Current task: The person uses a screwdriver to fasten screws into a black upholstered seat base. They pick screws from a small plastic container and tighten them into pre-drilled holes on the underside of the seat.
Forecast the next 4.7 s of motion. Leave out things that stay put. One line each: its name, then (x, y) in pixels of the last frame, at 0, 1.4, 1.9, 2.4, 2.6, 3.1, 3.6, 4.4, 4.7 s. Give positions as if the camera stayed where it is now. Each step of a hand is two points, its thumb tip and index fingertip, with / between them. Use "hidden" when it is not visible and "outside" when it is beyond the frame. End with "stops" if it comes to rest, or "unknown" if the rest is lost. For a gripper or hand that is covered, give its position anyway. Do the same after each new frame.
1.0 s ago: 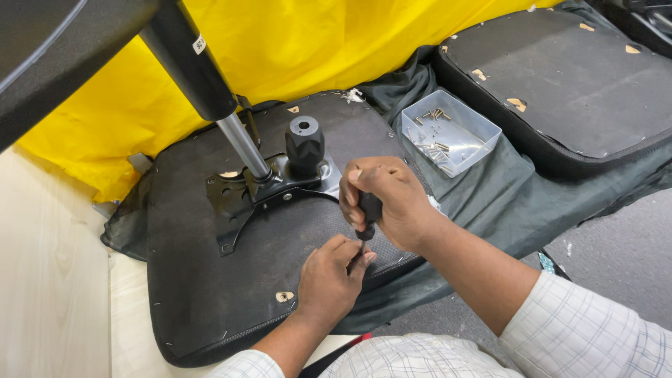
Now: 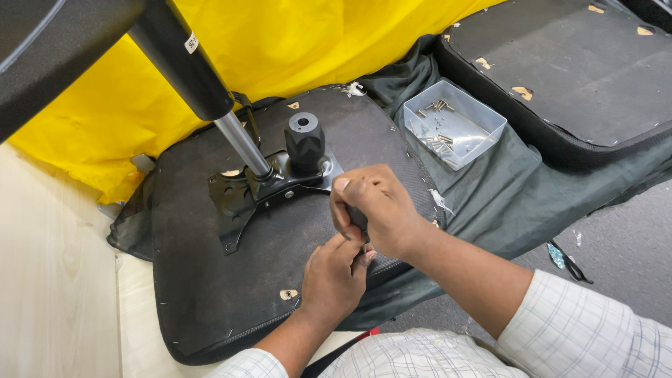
black-handled screwdriver: (359, 223) (377, 212) (383, 204) (367, 211) (361, 214) (354, 214) (357, 216) (358, 202) (361, 202)
left hand: (372, 253)/(368, 249) (374, 254)/(370, 252) (372, 256)/(369, 252) (371, 257)/(368, 254) (372, 256)/(368, 253) (369, 257)/(363, 256) (370, 255)/(363, 253) (375, 266)/(366, 232) (366, 253)/(368, 241)
right hand: (343, 184)/(352, 226) (372, 183)/(356, 218) (373, 166)/(382, 206) (356, 170)/(358, 206) (350, 174)/(351, 212) (348, 169)/(342, 212) (348, 172)/(342, 212) (358, 199)/(336, 163) (360, 206)/(342, 165)

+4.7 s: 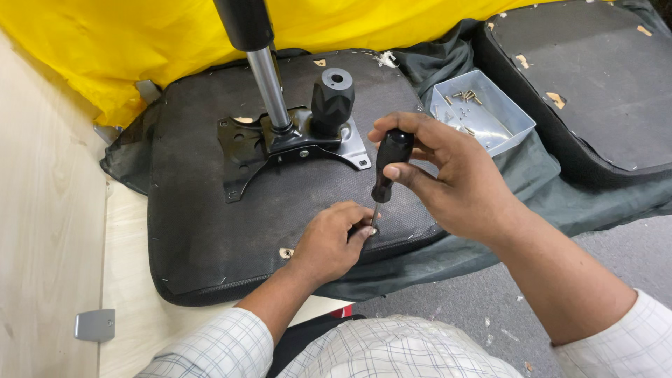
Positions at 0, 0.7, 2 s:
black-handled screwdriver: (388, 172) (392, 186) (496, 163)
left hand: (372, 229)/(375, 218) (363, 224)/(372, 221) (435, 206)/(448, 201)
right hand: (387, 176)/(378, 128) (385, 187)/(393, 145) (496, 163)/(513, 129)

